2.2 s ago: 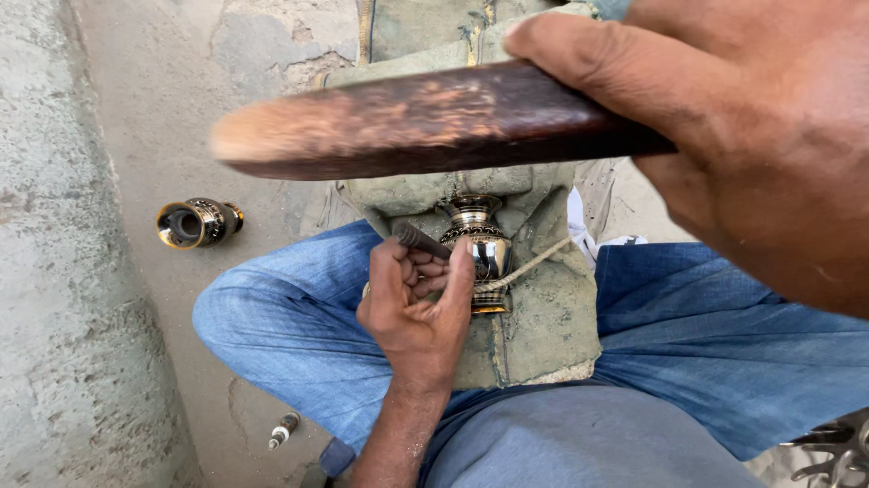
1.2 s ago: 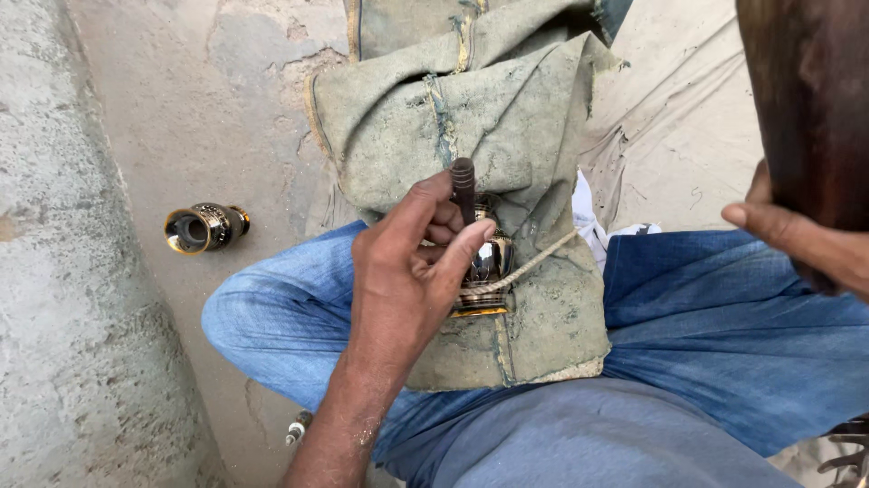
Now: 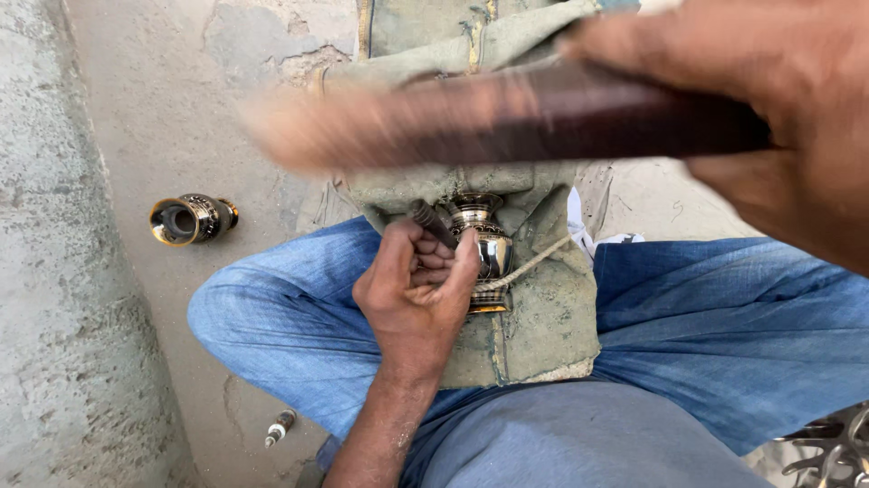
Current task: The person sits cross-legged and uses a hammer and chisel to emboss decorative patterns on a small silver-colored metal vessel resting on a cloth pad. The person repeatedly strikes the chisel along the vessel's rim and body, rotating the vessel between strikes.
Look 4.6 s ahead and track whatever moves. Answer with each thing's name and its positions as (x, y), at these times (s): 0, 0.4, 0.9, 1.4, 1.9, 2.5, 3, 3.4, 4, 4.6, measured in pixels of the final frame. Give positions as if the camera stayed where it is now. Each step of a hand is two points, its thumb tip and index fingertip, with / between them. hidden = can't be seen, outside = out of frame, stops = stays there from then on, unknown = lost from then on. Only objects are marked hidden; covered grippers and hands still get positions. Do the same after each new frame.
dark wooden mallet stick: (516, 118) (750, 142) (643, 261) (650, 288) (667, 241) (694, 150) (720, 207) (680, 282) (711, 302) (688, 260)
dark metal chisel: (440, 229) (529, 206) (562, 241) (559, 264) (538, 218) (499, 191) (524, 209) (538, 254) (531, 239) (531, 210)
left hand: (471, 237)/(440, 240) (523, 244)/(535, 186) (535, 255)/(588, 231) (552, 240)/(583, 255) (519, 250)/(559, 200) (496, 227)/(500, 178) (504, 243)/(533, 197) (514, 246)/(547, 243) (502, 246)/(538, 240) (508, 241)/(555, 191)
right hand: (641, 132)/(583, 66) (665, 257)/(691, 186) (595, 308)/(619, 288) (596, 312)/(623, 299) (622, 306)/(636, 286) (682, 245)/(703, 226) (654, 313)/(665, 276) (618, 327)/(638, 316) (613, 324)/(639, 308) (620, 324)/(643, 300)

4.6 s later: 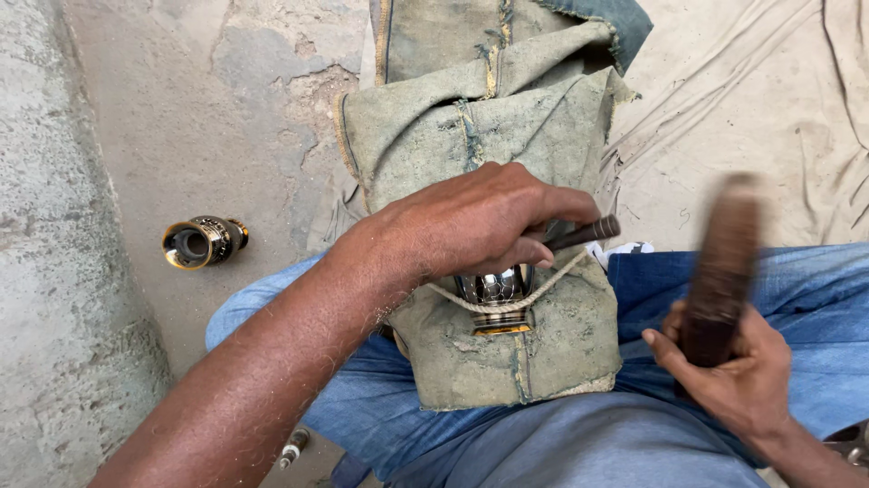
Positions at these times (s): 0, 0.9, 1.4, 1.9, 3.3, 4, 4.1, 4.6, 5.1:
dark wooden mallet stick: (720, 278) (691, 186) (652, 118) (595, 113) (734, 253) (649, 56) (588, 135) (588, 115) (749, 191)
dark metal chisel: (573, 237) (539, 219) (492, 208) (466, 219) (554, 263) (474, 211) (472, 215) (452, 225) (543, 242)
left hand: (551, 268)/(597, 219) (534, 255)/(546, 201) (507, 243)/(489, 194) (492, 244)/(465, 216) (538, 285)/(572, 244) (490, 243)/(476, 193) (490, 245)/(471, 200) (477, 242)/(450, 222) (536, 278)/(548, 217)
right hand: (653, 342)/(676, 317) (721, 261)/(731, 199) (718, 142)/(688, 73) (698, 119)/(652, 58) (696, 327)/(720, 308) (704, 158)/(676, 83) (671, 130)/(621, 78) (661, 130)/(614, 58) (707, 297)/(714, 244)

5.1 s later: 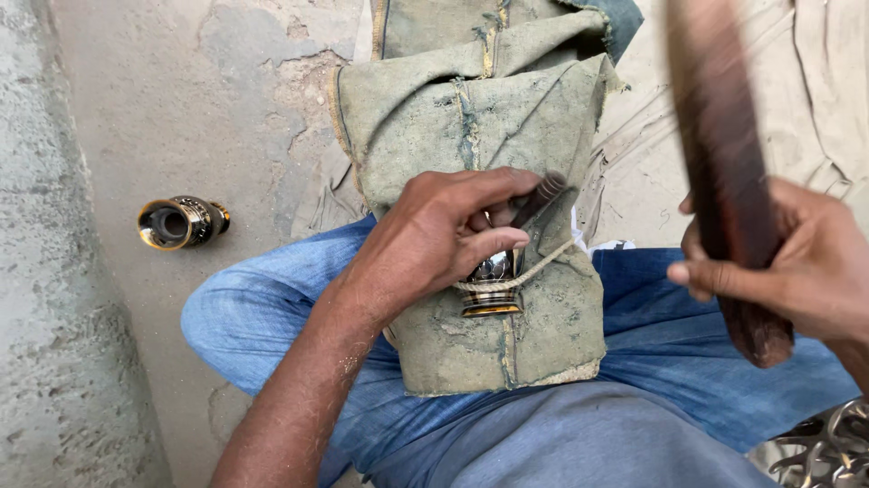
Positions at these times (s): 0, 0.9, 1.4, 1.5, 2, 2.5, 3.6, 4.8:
dark wooden mallet stick: (726, 169) (756, 181) (645, 351) (617, 367) hidden hidden (590, 351) (677, 71)
dark metal chisel: (531, 207) (538, 209) (484, 213) (461, 245) (458, 290) (479, 304) (443, 241) (500, 193)
left hand: (523, 244)/(536, 182) (530, 244)/(544, 186) (491, 264)/(499, 200) (468, 284)/(470, 226) (464, 316)/(452, 269) (487, 326)/(492, 285) (471, 272)/(455, 239) (517, 224)/(495, 180)
right hand: (685, 273)/(693, 222) (697, 292)/(711, 251) (642, 419)/(668, 389) (629, 405)/(646, 360) (530, 335)/(536, 324) (532, 322)/(543, 314) (592, 395)/(617, 352) (700, 155)/(662, 84)

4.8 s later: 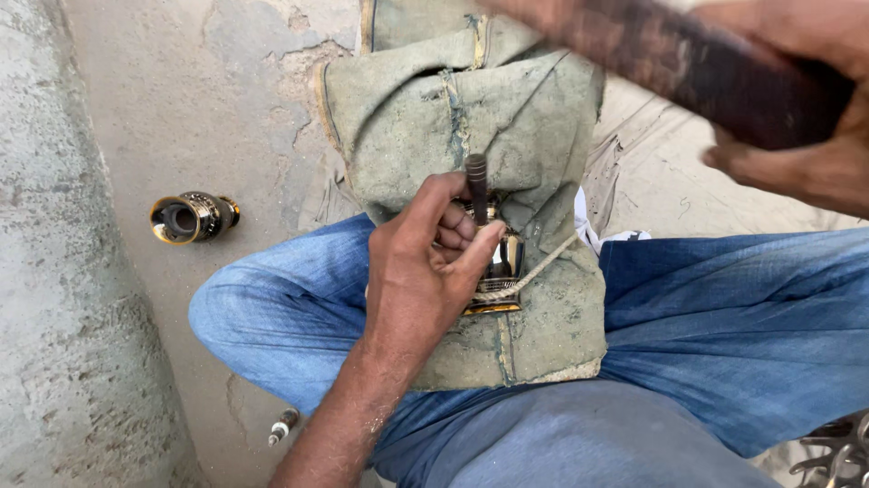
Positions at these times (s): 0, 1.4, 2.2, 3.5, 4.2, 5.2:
dark wooden mallet stick: (672, 61) (651, 164) (647, 308) (668, 294) (710, 159) (522, 109)
dark metal chisel: (479, 197) (518, 205) (536, 283) (535, 251) (503, 214) (426, 219)
left hand: (498, 229)/(474, 183) (517, 249)/(510, 194) (512, 268)/(555, 273) (515, 272)/(561, 239) (495, 253)/(504, 198) (460, 239)/(422, 217)
right hand: (699, 152)/(655, 76) (704, 240)/(691, 194) (628, 336)/(659, 314) (652, 357)/(685, 333) (699, 251)/(711, 174) (623, 108)/(552, 56)

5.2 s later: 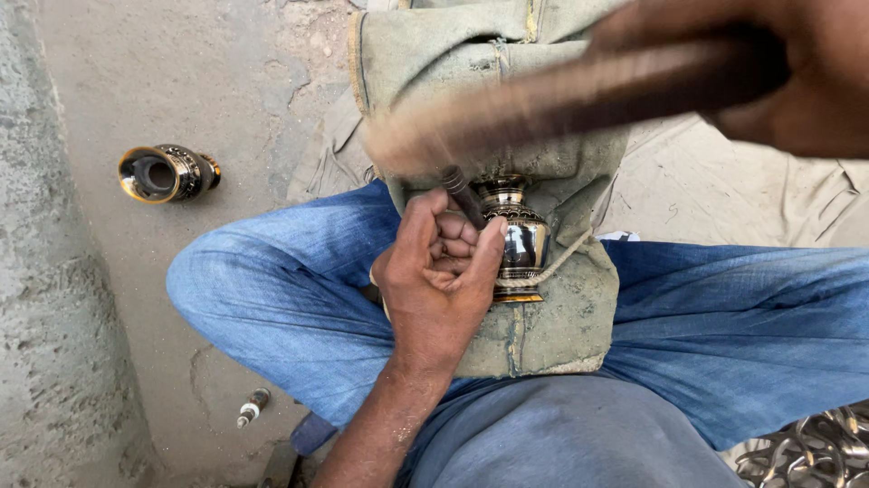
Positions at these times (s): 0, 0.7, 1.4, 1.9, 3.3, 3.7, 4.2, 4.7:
dark wooden mallet stick: (577, 99) (848, 176) (761, 262) (784, 151) (597, 48) (564, 4) (677, 160) (669, 228)
dark metal chisel: (468, 203) (587, 201) (604, 229) (583, 195) (480, 190) (509, 175) (572, 176) (597, 216)
left hand: (502, 227)/(464, 200) (562, 243)/(587, 190) (574, 243)/(623, 214) (564, 228)/(591, 171) (516, 203)/(477, 197) (538, 203)/(506, 178) (565, 219)/(563, 163) (572, 255)/(605, 203)
right hand: (681, 111)/(620, 48) (756, 276)/(799, 197) (663, 308)/(682, 291) (713, 224)/(751, 165) (735, 75)/outside (674, 87)/outside (738, 216)/(719, 157) (665, 300)/(690, 265)

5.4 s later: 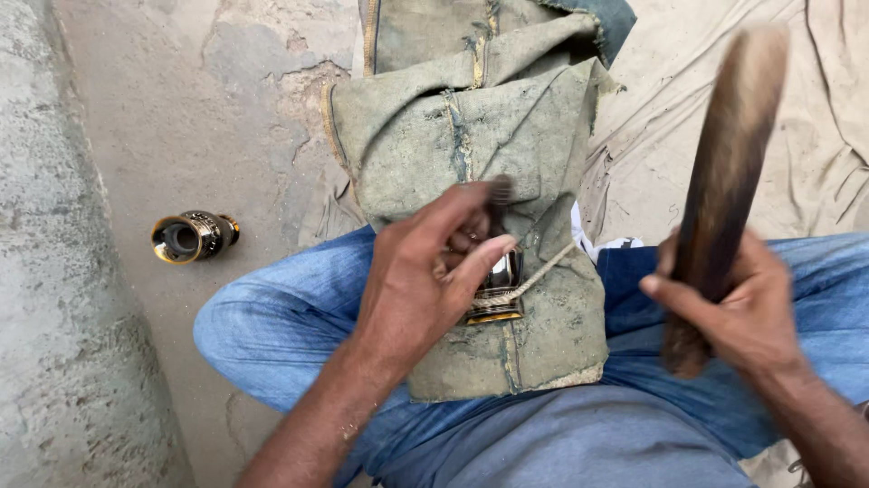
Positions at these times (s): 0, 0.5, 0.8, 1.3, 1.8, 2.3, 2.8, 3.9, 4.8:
dark wooden mallet stick: (722, 201) (602, 103) (582, 103) (741, 136) (691, 229) (682, 280) (762, 135) (744, 39) (688, 213)
dark metal chisel: (496, 214) (463, 220) (490, 209) (551, 215) (574, 255) (571, 286) (441, 207) (481, 194) (511, 213)
left hand: (512, 246)/(500, 193) (496, 241)/(465, 224) (516, 239)/(487, 215) (544, 253)/(543, 209) (553, 287)/(583, 244) (538, 263)/(590, 269) (468, 231)/(450, 207) (493, 232)/(475, 182) (501, 255)/(514, 201)
right hand: (650, 284)/(671, 258) (701, 126)/(662, 67) (674, 132)/(638, 81) (703, 247)/(716, 210) (649, 291)/(661, 273) (653, 280)/(672, 270) (665, 232)/(697, 190) (675, 114)/(710, 39) (709, 270)/(710, 195)

